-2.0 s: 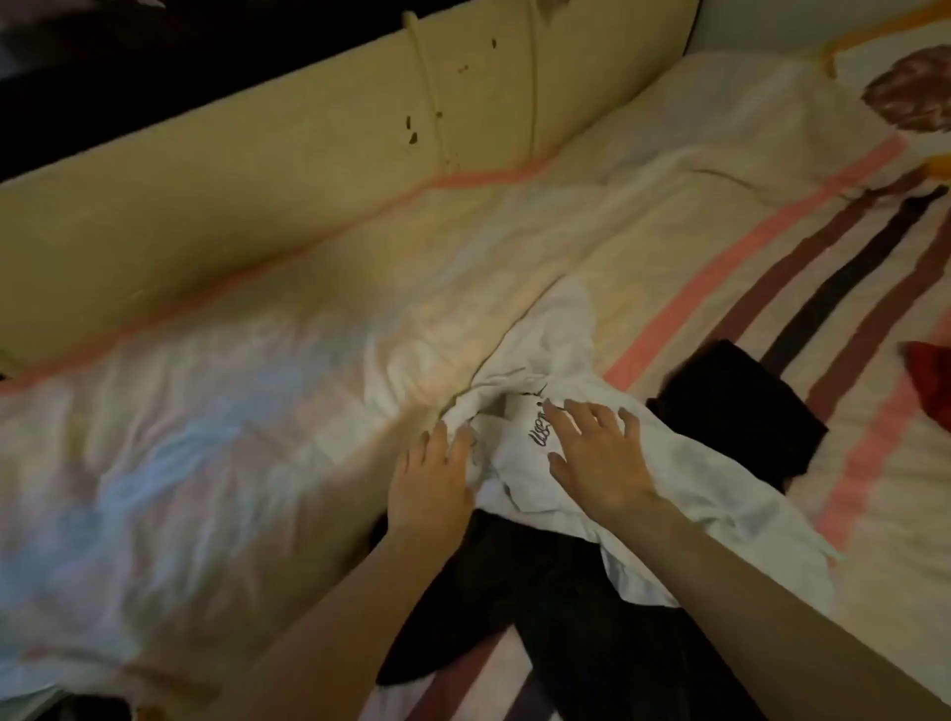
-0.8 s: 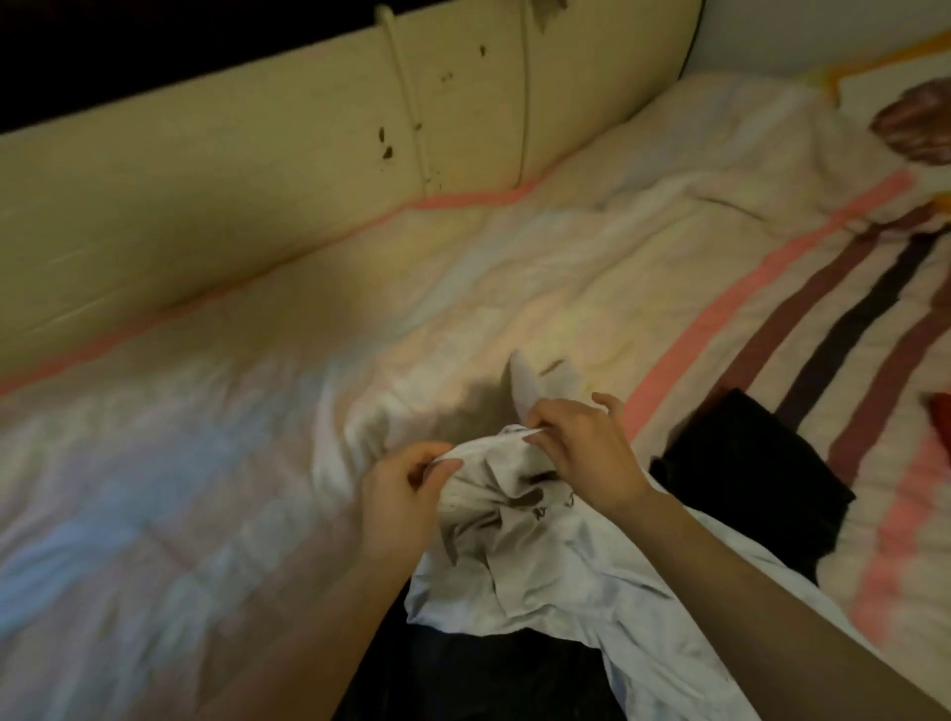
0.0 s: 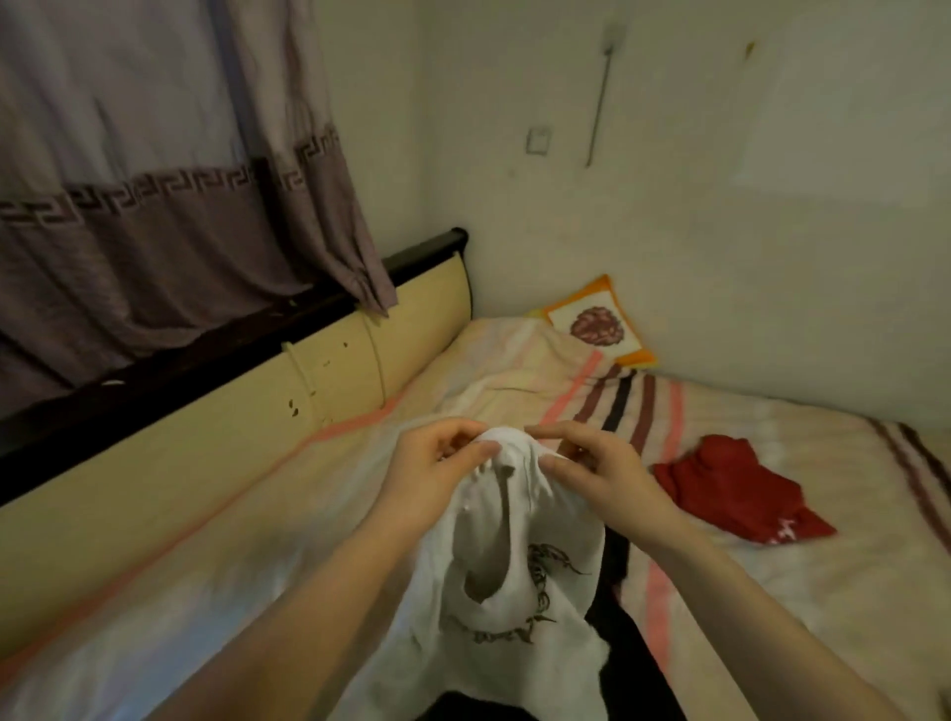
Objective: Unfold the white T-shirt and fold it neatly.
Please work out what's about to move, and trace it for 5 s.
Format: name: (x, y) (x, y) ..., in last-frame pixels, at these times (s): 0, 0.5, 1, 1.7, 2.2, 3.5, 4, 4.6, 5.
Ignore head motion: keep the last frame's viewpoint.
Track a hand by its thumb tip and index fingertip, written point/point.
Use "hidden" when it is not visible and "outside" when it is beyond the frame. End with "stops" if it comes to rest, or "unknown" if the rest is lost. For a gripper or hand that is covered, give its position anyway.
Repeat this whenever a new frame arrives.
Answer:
white T-shirt with black lettering: (498, 617) outside hidden hidden hidden hidden hidden outside outside
left hand: (498, 443)/(505, 441) outside unknown
right hand: (535, 454)/(522, 432) outside unknown

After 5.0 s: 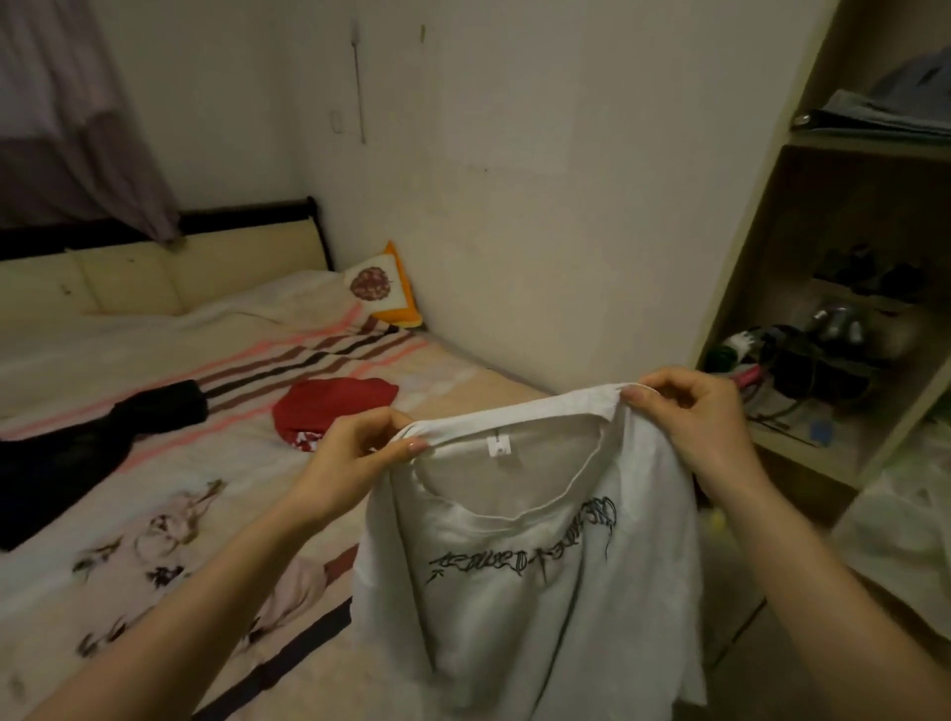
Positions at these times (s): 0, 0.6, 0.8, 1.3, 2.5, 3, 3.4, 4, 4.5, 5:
white T-shirt with black lettering: (532, 610) (525, 463) (498, 451) (447, 461) (443, 490) (447, 485) (436, 486) (438, 491) (428, 491) (403, 493)
left hand: (424, 438)/(428, 440) (449, 387)/(445, 389) (429, 391)/(423, 392) (395, 417)/(392, 418) (380, 459)/(373, 460) (379, 521)/(380, 519) (330, 515)/(331, 515) (377, 532)/(348, 530) (313, 537)/(315, 538) (290, 532)/(288, 537)
right hand: (621, 388)/(624, 392) (532, 350)/(539, 350) (504, 357)/(508, 358) (450, 397)/(453, 398) (436, 428)/(442, 434) (391, 487)/(391, 480) (376, 499)/(374, 491) (368, 512)/(365, 501) (348, 506)/(342, 500) (314, 510)/(309, 506)

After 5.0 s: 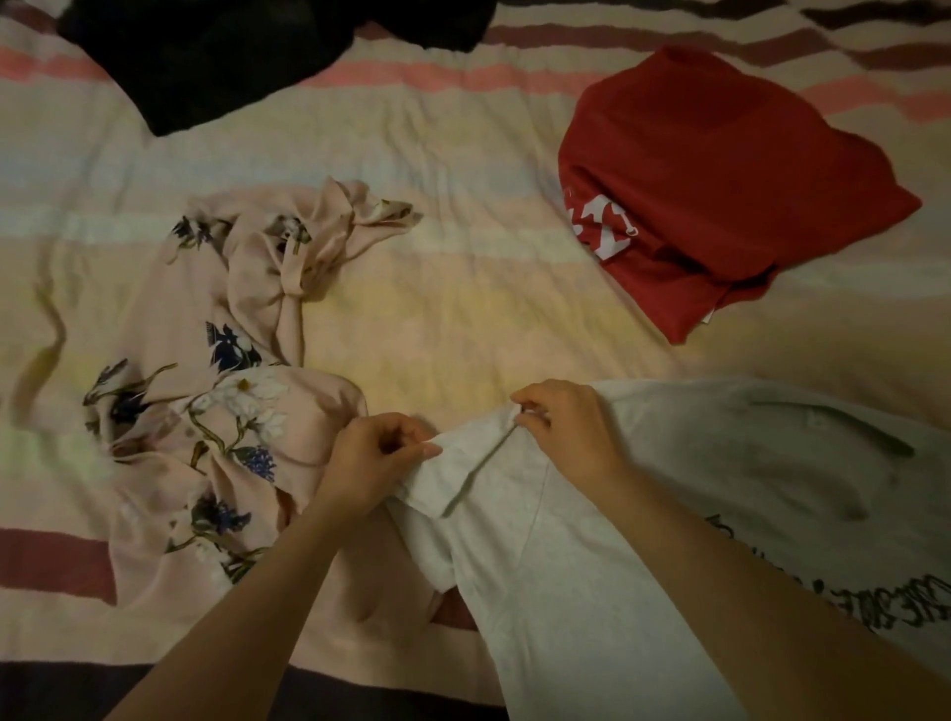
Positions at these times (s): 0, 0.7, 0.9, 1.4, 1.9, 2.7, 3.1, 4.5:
white T-shirt with black lettering: (736, 610) (705, 575) (696, 570) (731, 627) (745, 704) outside outside outside
left hand: (437, 442)/(428, 450) (388, 424)/(394, 442) (381, 422)/(379, 439) (431, 532)/(425, 502) (348, 551)/(338, 561) (366, 604)/(357, 608) (495, 611)/(489, 565) outside
right hand: (513, 414)/(511, 394) (482, 393)/(489, 391) (478, 392)/(487, 393) (467, 539)/(488, 493) (466, 608)/(463, 597) (486, 640)/(494, 600) (735, 691)/(742, 652) outside

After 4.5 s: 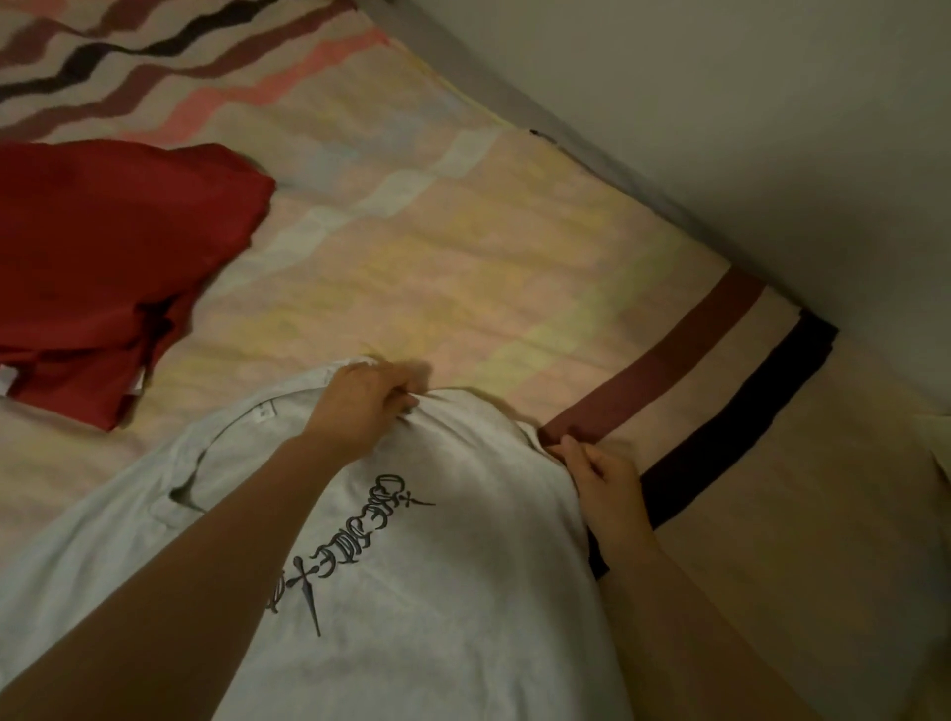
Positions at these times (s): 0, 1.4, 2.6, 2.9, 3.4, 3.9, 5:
white T-shirt with black lettering: (379, 602) (401, 595) (401, 585) (412, 576) (409, 563) (423, 555) (444, 557)
left hand: (412, 392)/(419, 383) (453, 388)/(441, 373) (463, 387)/(465, 381) (478, 352)/(477, 364) (460, 346)/(451, 345) (468, 345)/(464, 346) (497, 354)/(490, 361)
right hand: (558, 443)/(541, 451) (602, 422)/(588, 442) (622, 376)/(617, 384) (673, 346)/(679, 336) (650, 345)/(647, 350) (650, 392)/(658, 392) (656, 357)/(659, 355)

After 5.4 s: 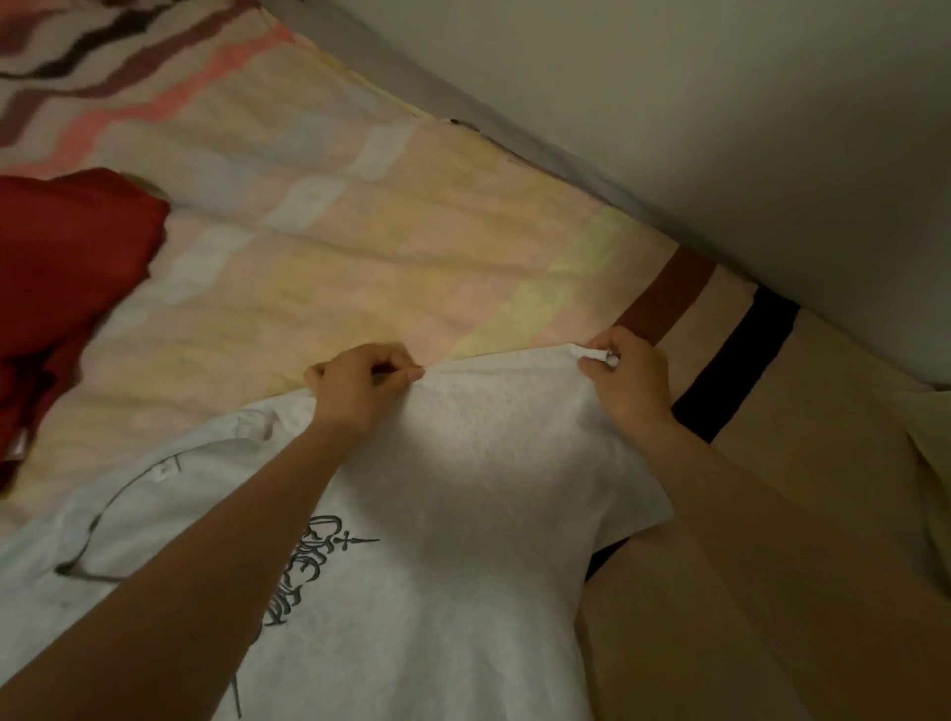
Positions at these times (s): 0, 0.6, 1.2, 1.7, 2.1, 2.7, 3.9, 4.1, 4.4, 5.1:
white T-shirt with black lettering: (342, 617) (275, 677) (247, 682) (241, 678) (242, 660) (219, 654) (253, 622) (263, 595) (258, 581) (259, 630)
left hand: (419, 358)/(415, 371) (263, 432)/(245, 393) (3, 604)/outside (44, 541)/(33, 525) (7, 498)/(15, 488) (4, 490)/(20, 480) (35, 470)/(51, 445) (62, 462)/(72, 469) (57, 438)/(76, 460) (4, 542)/outside
right hand: (582, 355)/(588, 353) (427, 420)/(425, 369) (289, 426)/(277, 407) (269, 404)/(288, 404) (259, 384)/(272, 384) (242, 372)/(247, 377) (238, 365)/(245, 370) (251, 360)/(266, 368) (248, 353)/(268, 362) (229, 380)/(241, 341)

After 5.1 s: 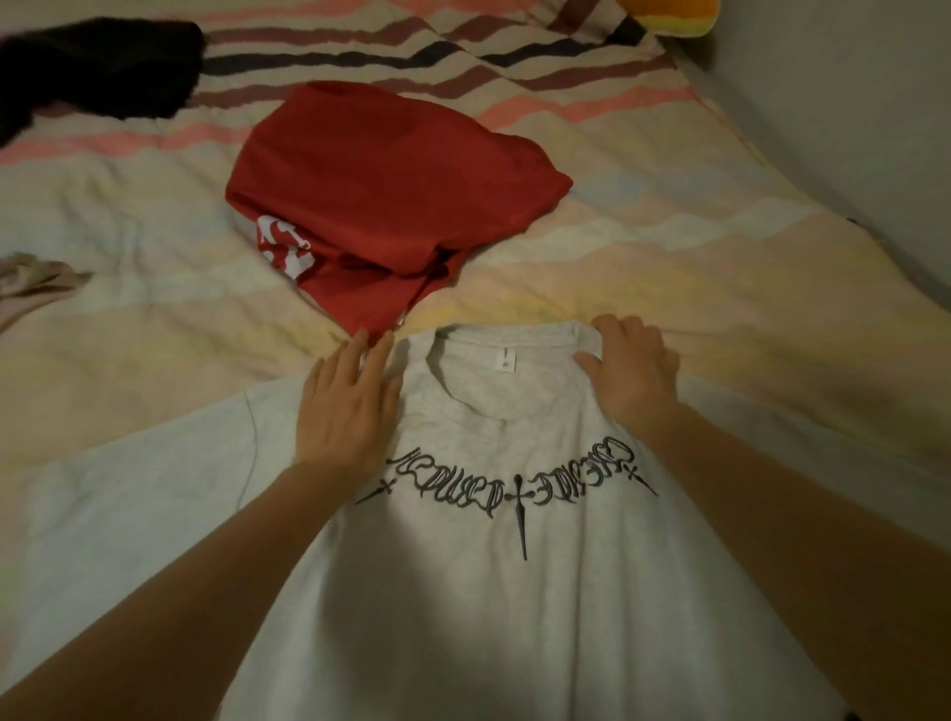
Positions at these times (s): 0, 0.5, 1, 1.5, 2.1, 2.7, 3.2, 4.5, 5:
white T-shirt with black lettering: (513, 580) outside outside outside outside outside outside outside (357, 647)
left hand: (392, 379)/(383, 340) outside/(352, 704) outside outside outside outside outside outside (20, 645)/(3, 654)
right hand: (578, 346)/(595, 318) outside outside outside outside outside outside (158, 644)/(150, 560) (82, 469)/(65, 410)

